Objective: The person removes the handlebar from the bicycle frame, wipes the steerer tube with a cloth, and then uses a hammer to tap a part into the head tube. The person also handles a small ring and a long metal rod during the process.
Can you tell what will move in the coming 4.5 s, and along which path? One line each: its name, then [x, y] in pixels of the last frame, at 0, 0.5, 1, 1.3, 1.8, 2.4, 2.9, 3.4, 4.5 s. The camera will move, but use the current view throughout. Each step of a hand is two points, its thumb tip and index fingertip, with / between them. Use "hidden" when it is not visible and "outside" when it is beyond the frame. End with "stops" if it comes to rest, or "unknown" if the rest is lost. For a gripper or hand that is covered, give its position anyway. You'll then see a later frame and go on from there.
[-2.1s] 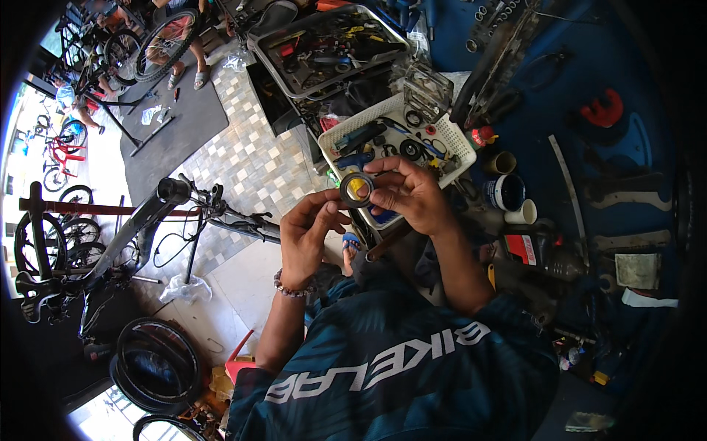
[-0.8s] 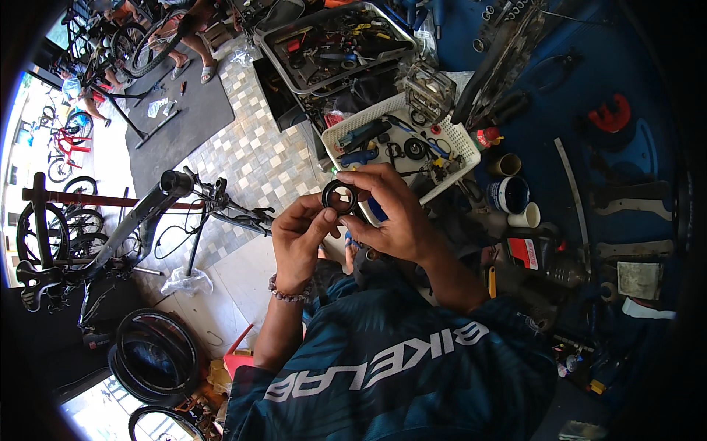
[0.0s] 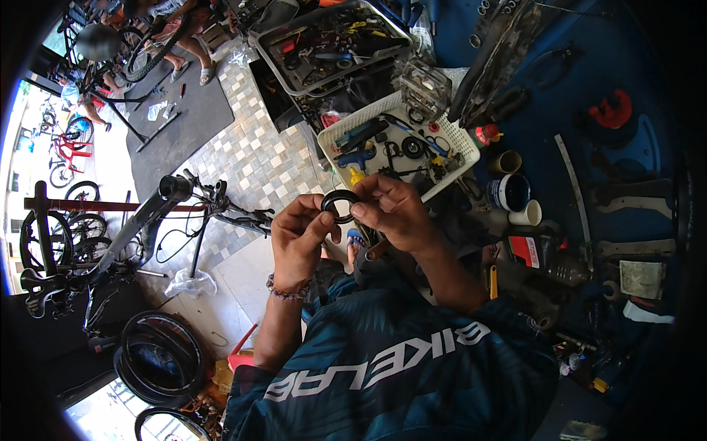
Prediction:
black headset cup ring: [340, 206] [344, 213] [332, 225] [335, 231] [335, 236] [332, 232] [326, 239] [311, 240] [316, 236]
left hand: [326, 215]/[327, 205] [329, 219]/[334, 211] [316, 230]/[324, 215] [325, 235]/[323, 222] [328, 240]/[322, 240] [323, 236]/[319, 236] [316, 243]/[311, 242] [303, 242]/[300, 243] [307, 241]/[303, 240]
right hand: [355, 210]/[352, 197] [357, 216]/[351, 210] [342, 248]/[346, 235] [343, 239]/[346, 226] [345, 239]/[349, 229] [343, 231]/[348, 213] [374, 136]/[366, 125] [436, 128]/[442, 125] [402, 136]/[403, 116]

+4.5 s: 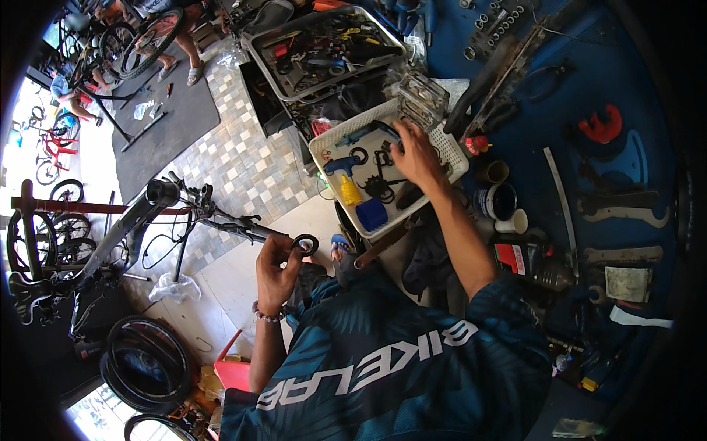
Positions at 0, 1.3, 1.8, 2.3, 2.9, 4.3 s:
black headset cup ring: [306, 245] [173, 232] [117, 211] [119, 209] [119, 210] hidden
left hand: [297, 249]/[292, 249] [228, 249]/[227, 238] [164, 276]/[170, 277] [156, 270]/[162, 269] [158, 267]/[165, 268] [353, 332]/[361, 324]
right hand: [392, 145]/[394, 125] [229, 228]/[221, 195] [171, 193]/[161, 171] [177, 191]/[168, 167] [176, 193]/[169, 172] [424, 372]/[425, 373]

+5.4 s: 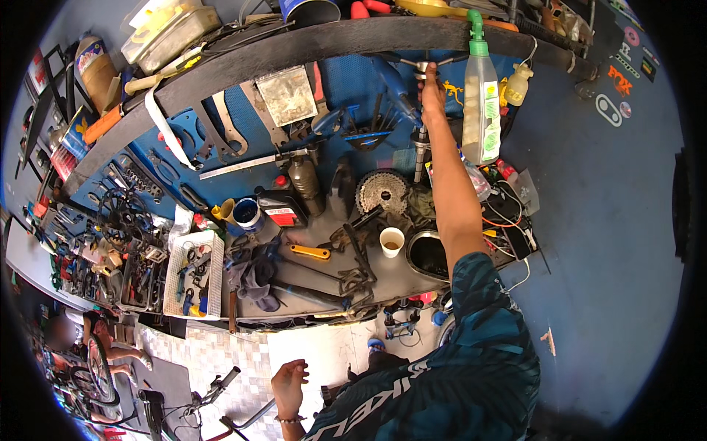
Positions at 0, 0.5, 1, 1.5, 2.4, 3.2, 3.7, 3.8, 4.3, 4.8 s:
T-handled headset press rod: [424, 105] [445, 111] [406, 188] [220, 368] [166, 409] [136, 366] [114, 350] [90, 359] [72, 341] [76, 355]
round metal press end plate: hidden hidden hidden [268, 386] [226, 416] [194, 387] [193, 377] [195, 379] [195, 390] [195, 390]
left hand: [299, 365]/[302, 362] [306, 361]/[309, 357] [316, 367]/[312, 356] [306, 386]/[269, 353] [231, 413]/[218, 412] [196, 383]/[187, 384] [196, 376]/[187, 374] [198, 378]/[191, 377] [190, 384]/[188, 387] [188, 384]/[186, 385]
right hand: [433, 61]/[419, 77] [451, 61]/[436, 81] [430, 136]/[407, 166] [249, 299]/[246, 345] [147, 388]/[160, 393] [148, 367]/[139, 362] [107, 365]/[102, 354] [89, 357]/[86, 344] [62, 355]/[61, 338] [70, 367]/[69, 356]

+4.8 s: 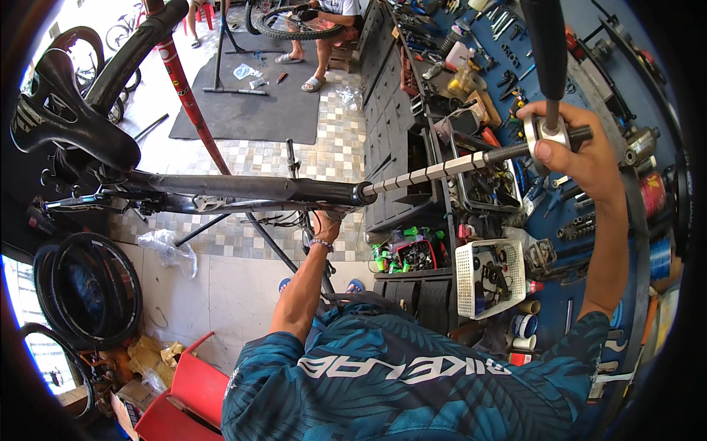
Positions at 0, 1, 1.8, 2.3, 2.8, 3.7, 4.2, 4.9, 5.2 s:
T-handled headset press rod: [521, 148] [435, 154] [433, 148] [432, 150] [396, 172] [371, 186] [372, 187] [368, 191] [370, 193]
round metal press end plate: [333, 215] [341, 215] [338, 218] [342, 218] [348, 215] hidden hidden hidden hidden
left hand: [342, 208]/[337, 201] [348, 212]/[345, 203] [349, 217]/[343, 209] [355, 218]/[348, 207] [364, 213]/[355, 197] [346, 207]/[347, 196] [351, 206]/[354, 195] [345, 211]/[346, 197] [344, 212]/[346, 199]
right hand: [538, 147]/[523, 121] [436, 153]/[435, 144] [432, 147]/[432, 144] [431, 161]/[427, 136] [385, 188]/[393, 162] [356, 196]/[369, 178] [352, 198]/[371, 182] [351, 203]/[372, 185] [375, 225]/[398, 202]

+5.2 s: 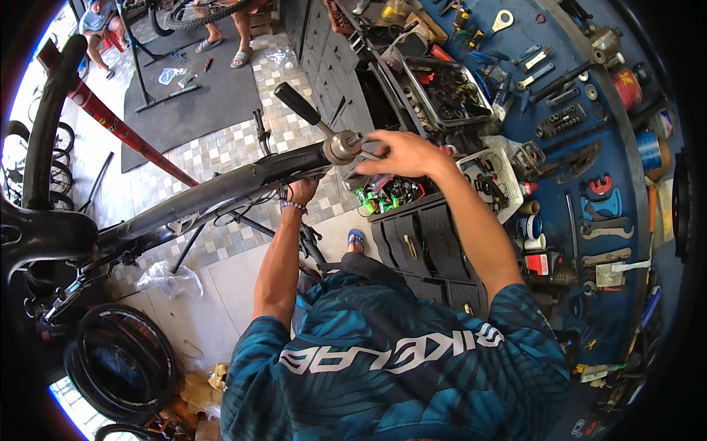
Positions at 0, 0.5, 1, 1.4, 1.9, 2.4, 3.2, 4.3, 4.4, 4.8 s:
right hand: [361, 178]/[374, 145] [343, 217]/[359, 188] [345, 82]/[339, 74] [415, 187]/[407, 188] [400, 125]/[394, 127] [390, 113]/[385, 110] [426, 171]/[410, 172] [357, 101]/[341, 83] [358, 102]/[352, 87] [370, 212]/[366, 186]

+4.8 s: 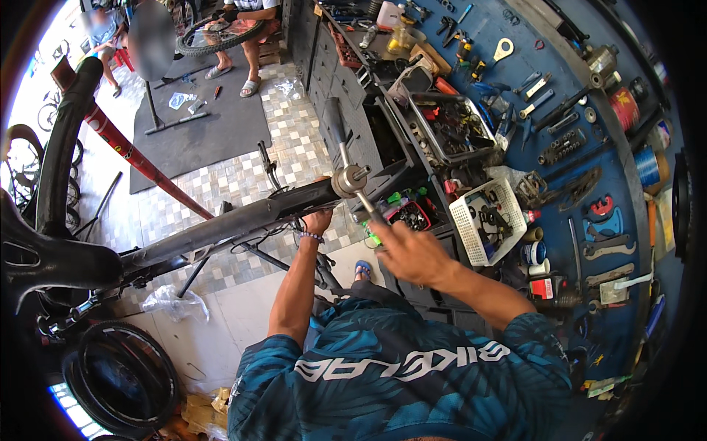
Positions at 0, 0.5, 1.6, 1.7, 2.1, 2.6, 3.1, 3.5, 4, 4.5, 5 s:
T-handled headset press rod: [350, 180] [353, 187] [350, 190] [348, 188] [343, 185] [346, 191] [346, 192] [346, 192] [348, 194] [346, 192] [337, 192]
left hand: [333, 201]/[326, 188] [335, 206]/[329, 190] [334, 200]/[329, 187] [331, 200]/[327, 188] [331, 197]/[327, 188] [331, 205]/[325, 193] [331, 209]/[328, 198] [330, 208]/[324, 194] [330, 206]/[320, 190] [328, 208]/[324, 198] [320, 212]/[314, 196]
right hand: [380, 249]/[377, 224] [341, 117]/[338, 115] [387, 143]/[389, 153] [402, 177]/[411, 187] [377, 249]/[391, 237] [372, 277]/[385, 262] [343, 279]/[359, 271] [325, 275]/[339, 269] [344, 229]/[335, 227] [332, 235]/[341, 232] [375, 216]/[372, 209]

